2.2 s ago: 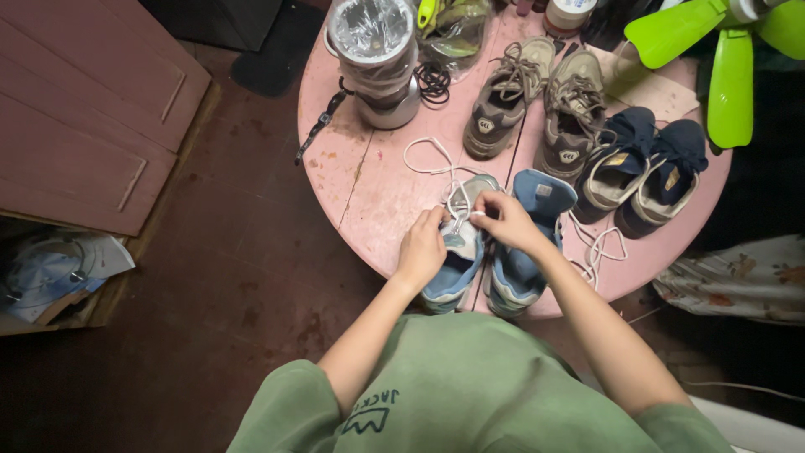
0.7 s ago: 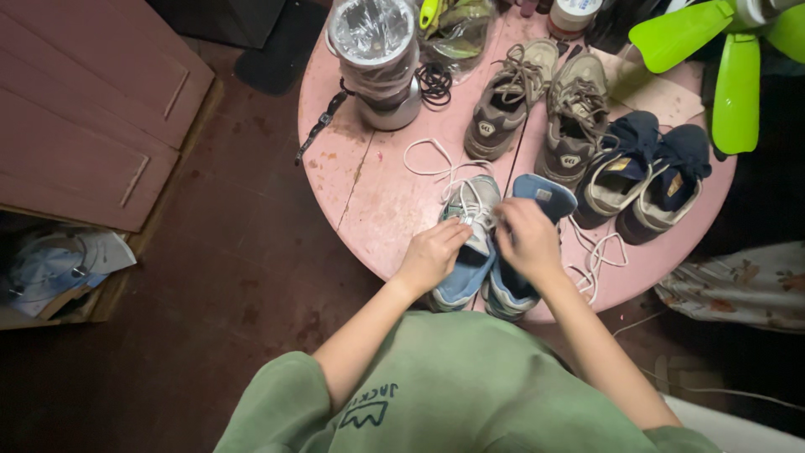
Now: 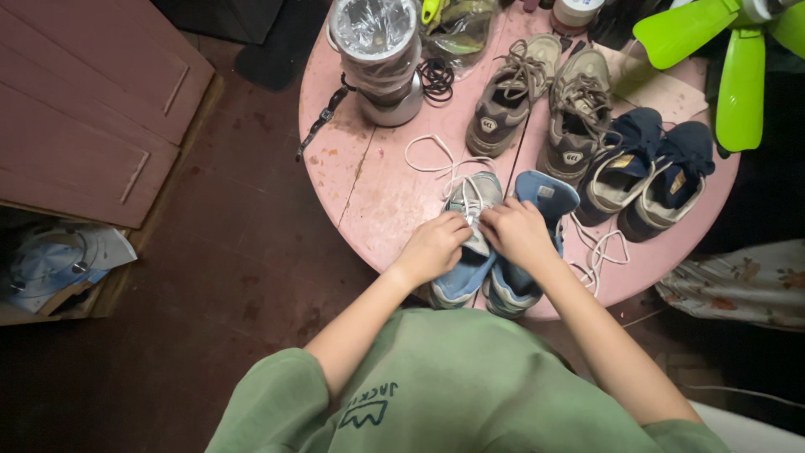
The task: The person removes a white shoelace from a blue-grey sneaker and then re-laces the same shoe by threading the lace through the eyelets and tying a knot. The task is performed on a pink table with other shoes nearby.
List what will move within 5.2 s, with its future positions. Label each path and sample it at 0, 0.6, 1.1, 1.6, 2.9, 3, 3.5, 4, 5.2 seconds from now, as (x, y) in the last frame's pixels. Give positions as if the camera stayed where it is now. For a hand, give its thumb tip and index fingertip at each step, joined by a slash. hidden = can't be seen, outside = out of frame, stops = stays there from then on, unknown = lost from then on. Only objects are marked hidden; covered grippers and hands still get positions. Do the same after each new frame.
white shoelace: (463, 191) (476, 208) (466, 194) (475, 206) (492, 212) (495, 212) (476, 203) (477, 205) (484, 212)
left hand: (457, 248)/(469, 233) (458, 246)/(469, 233) (458, 248)/(469, 233) (458, 247)/(469, 231) (459, 248)/(467, 231) (459, 249)/(469, 232) (460, 249)/(469, 233) (460, 250)/(469, 234) (463, 216)/(470, 208)
right hand: (480, 228)/(485, 220) (530, 220)/(539, 213) (481, 220)/(482, 213) (506, 217)/(506, 212) (537, 199)/(542, 200) (543, 195)/(548, 193) (475, 224)/(473, 218) (494, 216)/(494, 214) (483, 249)/(494, 238)

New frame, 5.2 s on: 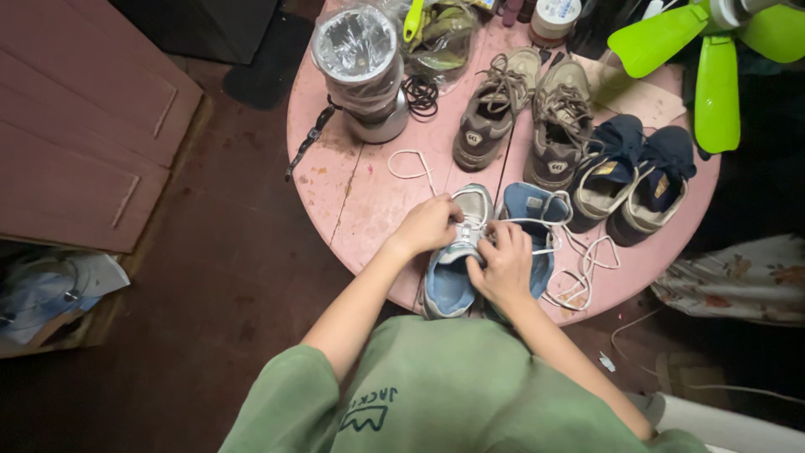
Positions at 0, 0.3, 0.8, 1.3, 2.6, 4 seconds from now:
left hand: (450, 227)/(457, 220) (459, 228)/(458, 222) (458, 221)/(458, 217) (445, 201)/(443, 207) (452, 224)/(460, 217) (448, 216)/(449, 213)

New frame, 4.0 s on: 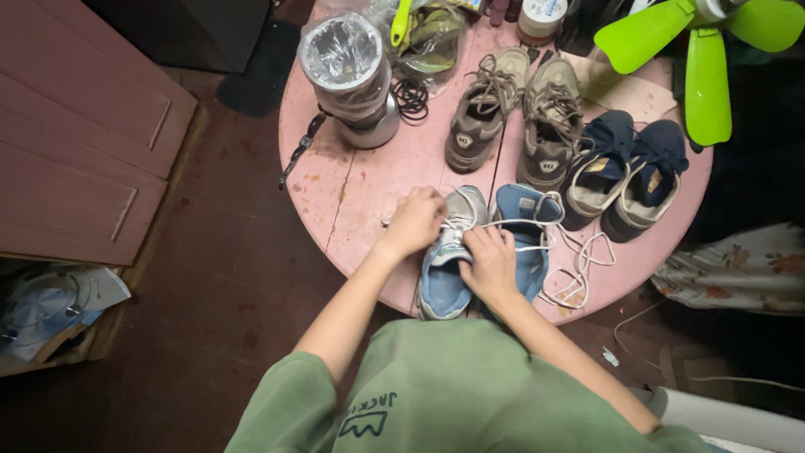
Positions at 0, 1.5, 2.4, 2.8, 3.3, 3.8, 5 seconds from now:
white shoelace: (457, 224) (449, 226) stops
left hand: (442, 218)/(443, 215) (402, 202)/(407, 193) (445, 251)/(439, 236) (436, 263)/(441, 240) stops
right hand: (461, 260)/(464, 242) (461, 260)/(464, 241) (452, 220)/(445, 214) (450, 213)/(450, 210) (450, 224)/(439, 220) (451, 201)/(448, 197) (450, 200)/(433, 176)

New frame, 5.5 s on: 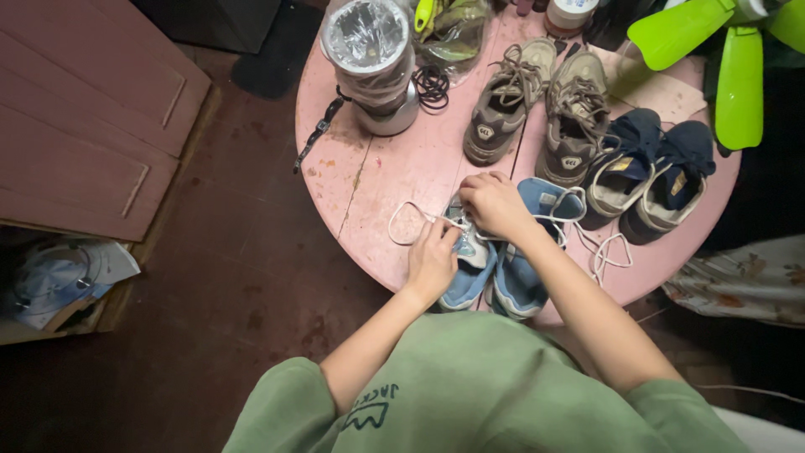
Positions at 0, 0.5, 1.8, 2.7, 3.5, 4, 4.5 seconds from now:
white shoelace: (463, 221) (467, 207) (472, 214) (463, 207) (468, 201) (458, 186) (463, 187)
left hand: (453, 254)/(459, 233) (462, 248)/(458, 235) (468, 215)/(447, 214) (446, 152)/(447, 158) (470, 208)/(459, 207) (454, 155)/(446, 158) (462, 203)/(442, 203)
right hand: (470, 210)/(466, 204) (494, 165)/(495, 149) (464, 262)/(458, 227) stops

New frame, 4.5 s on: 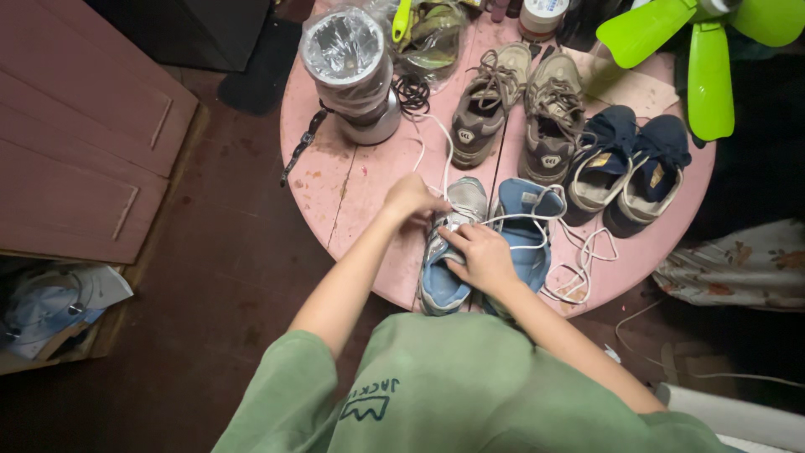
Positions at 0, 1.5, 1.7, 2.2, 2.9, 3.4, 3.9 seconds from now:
left hand: (446, 207)/(427, 208) (435, 203)/(435, 208) (440, 204)/(438, 207) (439, 205)/(437, 208) (438, 209)/(438, 208) (394, 166)/(391, 163) (454, 221)/(449, 204)
right hand: (449, 264)/(441, 231) (447, 210)/(450, 209) (447, 210)/(450, 210) (450, 213)/(447, 204) (454, 222)/(442, 211) (463, 220)/(465, 205) (467, 209)/(464, 203)

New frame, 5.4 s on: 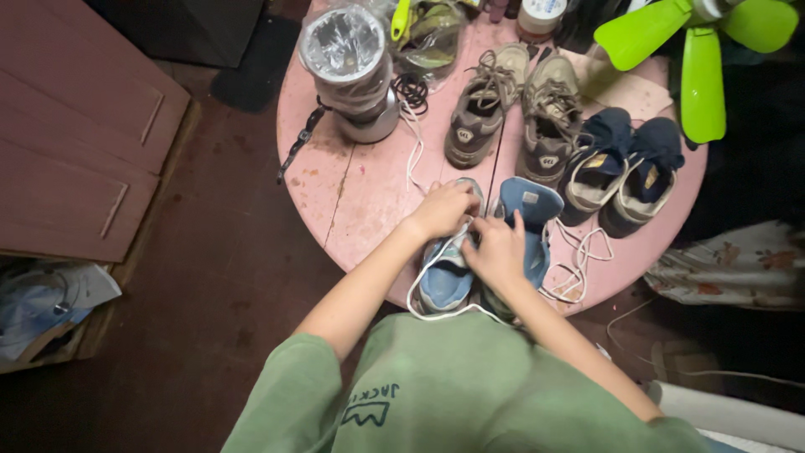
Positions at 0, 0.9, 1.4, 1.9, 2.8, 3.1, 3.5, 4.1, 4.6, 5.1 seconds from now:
white shoelace: (460, 229) (465, 227) (465, 231) (454, 231) (453, 213) (454, 211) (447, 187) (448, 198) (433, 195) (436, 190)
left hand: (467, 223)/(472, 213) (464, 207)/(471, 199) (476, 218)/(474, 212) (453, 180)/(463, 167) (473, 182)/(479, 170) (483, 194)/(485, 186) (473, 220)/(472, 211) (462, 187)/(472, 178) (473, 224)/(472, 215) (473, 214)/(479, 202)

